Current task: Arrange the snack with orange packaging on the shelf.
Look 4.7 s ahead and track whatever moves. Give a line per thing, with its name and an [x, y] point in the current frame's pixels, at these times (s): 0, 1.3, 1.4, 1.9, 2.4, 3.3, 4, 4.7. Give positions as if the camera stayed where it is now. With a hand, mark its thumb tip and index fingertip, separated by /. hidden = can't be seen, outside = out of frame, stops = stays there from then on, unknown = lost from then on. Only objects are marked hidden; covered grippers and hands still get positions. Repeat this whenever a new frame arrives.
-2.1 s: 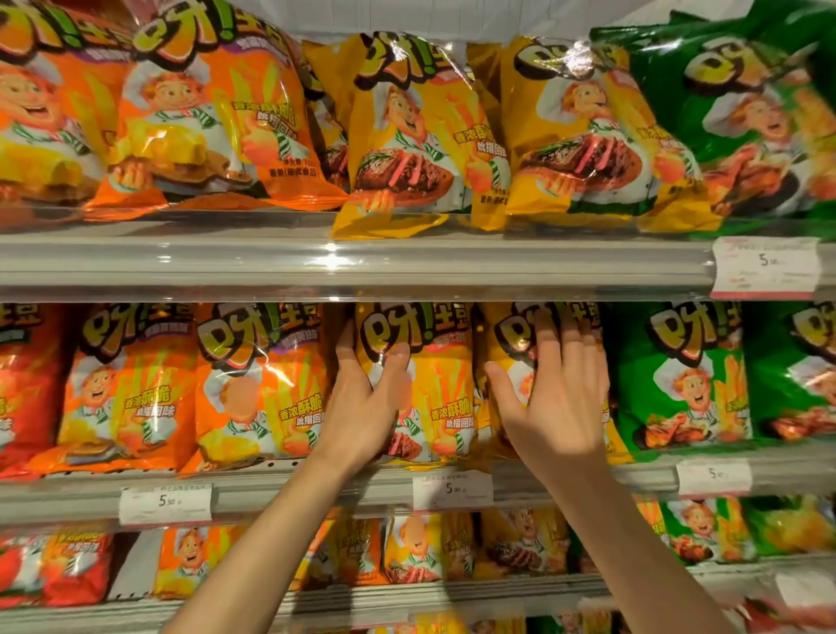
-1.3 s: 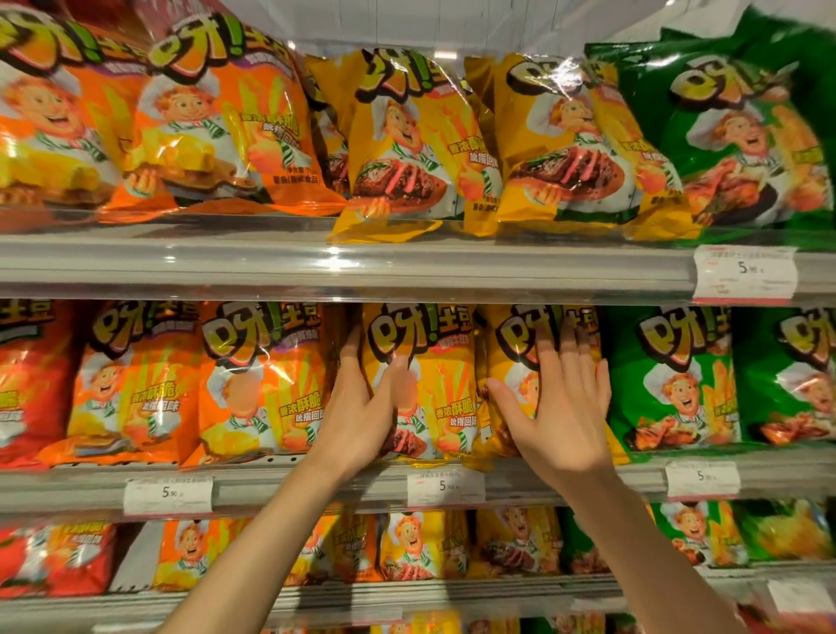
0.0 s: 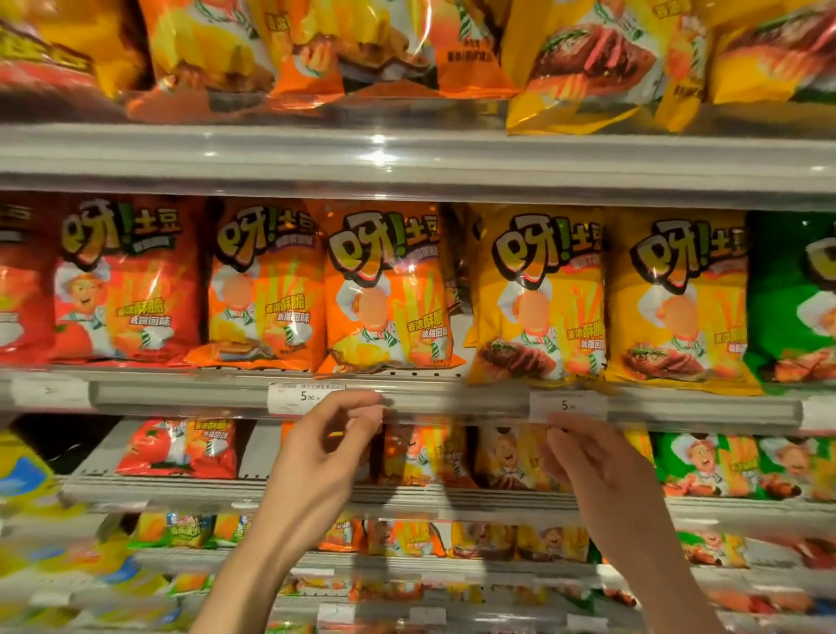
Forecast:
orange potato snack bag: [389, 290] [404, 300] [402, 301] [407, 304] [403, 301] [407, 298] [414, 298] [405, 297]
left hand: [377, 410]/[388, 400] [362, 221]/[358, 233] [366, 223]/[364, 234] [355, 225]/[369, 257] [392, 259]/[349, 235] [386, 261]/[352, 243] [373, 255]/[352, 230] [382, 285]/[363, 240]
right hand: [554, 437]/[543, 426] [435, 243]/[454, 245] [434, 234]/[456, 239] [436, 236]/[464, 249] [433, 250]/[465, 249] [432, 272]/[470, 248] [451, 294]/[454, 272] [430, 306]/[462, 268]

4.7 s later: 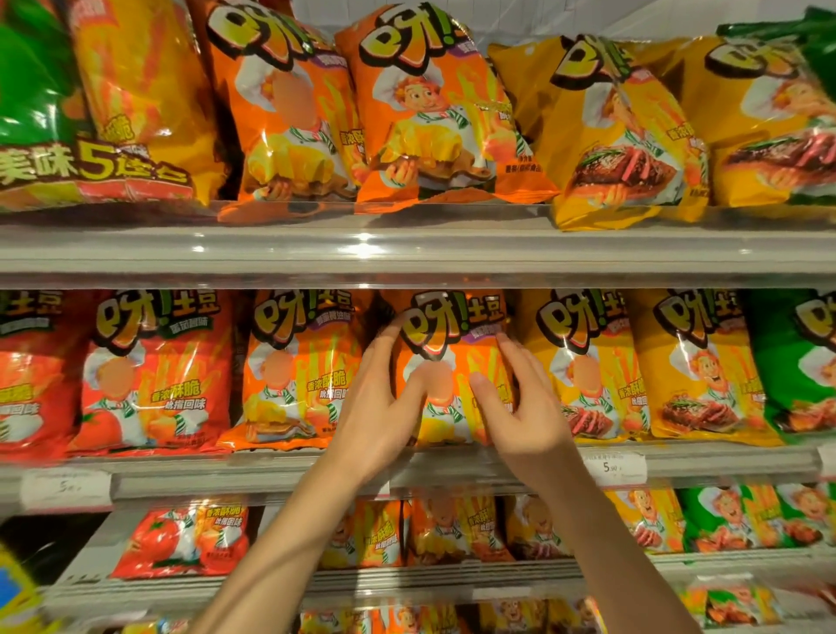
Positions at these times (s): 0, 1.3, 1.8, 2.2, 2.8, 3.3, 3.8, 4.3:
orange potato snack bag: [299, 370] [299, 370] [301, 368] [310, 365] [328, 373] [327, 374] [329, 374] [315, 374]
left hand: [433, 358]/[406, 314] [224, 443]/[230, 432] [283, 366]/[277, 333] [282, 345]/[249, 309] [270, 301]/[281, 312] [277, 314]/[264, 313] [270, 312]/[266, 307] [301, 353]/[257, 296]
right hand: [476, 376]/[498, 336] [399, 451]/[388, 442] [299, 358]/[352, 324] [334, 343]/[367, 317] [338, 308]/[372, 316] [351, 313]/[379, 312] [362, 319]/[385, 316] [371, 344]/[386, 312]

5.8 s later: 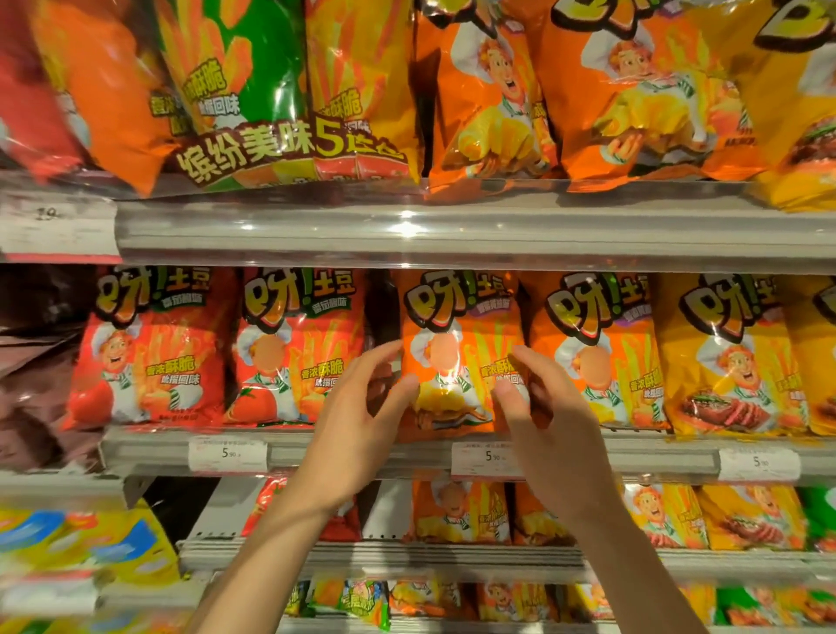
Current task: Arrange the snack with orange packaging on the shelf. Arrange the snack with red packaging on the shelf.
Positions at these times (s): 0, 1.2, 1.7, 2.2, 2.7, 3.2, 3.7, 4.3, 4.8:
red tomato potato snack bag: [298, 348] [298, 348] [318, 348] [332, 348] [318, 347] [313, 348] [311, 348] [302, 350] [302, 350]
left hand: [417, 375]/[405, 338] [212, 410]/[219, 374] [285, 306]/[260, 303] [296, 297]/[278, 291] [293, 308]/[273, 270] [286, 324]/[288, 279] [270, 366]/[262, 329] [153, 437]/[172, 425] [134, 440]/[151, 434]
right hand: [503, 380]/[508, 347] [353, 429]/[351, 421] [324, 306]/[391, 294] [345, 305]/[396, 290] [330, 317]/[360, 277] [329, 338]/[356, 297] [350, 367]/[370, 338] [318, 473]/[315, 466] [282, 447]/[279, 449]

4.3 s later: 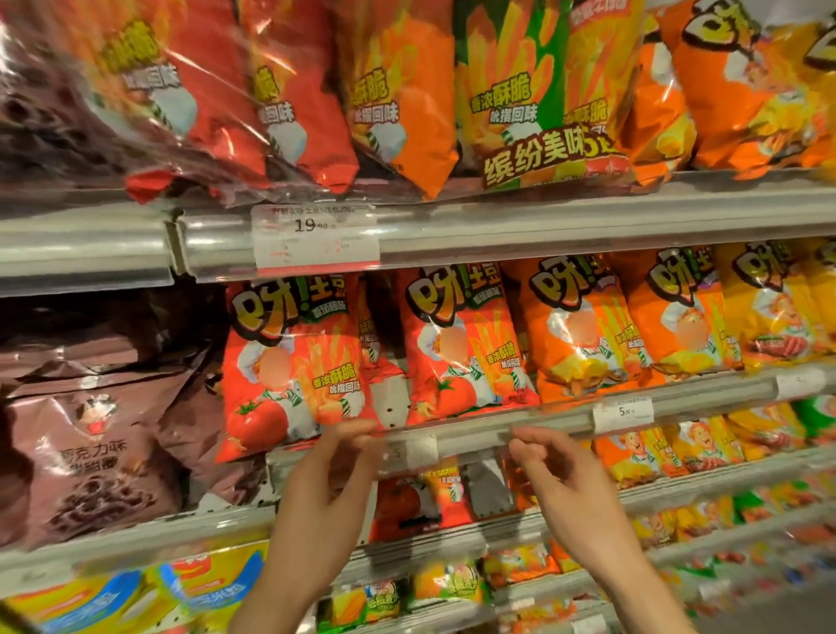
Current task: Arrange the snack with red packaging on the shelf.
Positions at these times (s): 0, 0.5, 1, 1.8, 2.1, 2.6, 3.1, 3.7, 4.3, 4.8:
red tomato potato snack bag: [295, 362] [295, 362] [295, 362] [318, 359] [320, 361] [325, 360] [327, 360] [326, 357] stops
left hand: [374, 441]/[381, 428] [346, 449]/[357, 441] [286, 399]/[289, 389] [286, 328]/[240, 312] [266, 290]/[256, 290] [271, 294]/[248, 282] [292, 308]/[267, 275] [340, 355]/[274, 293] [332, 354]/[277, 296] [316, 347]/[290, 301]
right hand: [515, 448]/[508, 443] [491, 428]/[484, 432] [436, 389]/[426, 385] [345, 334]/[366, 321] [337, 298]/[372, 290] [352, 306]/[390, 283] [361, 320]/[368, 331] [414, 354]/[454, 315] [418, 345]/[458, 301] [361, 366]/[379, 317]

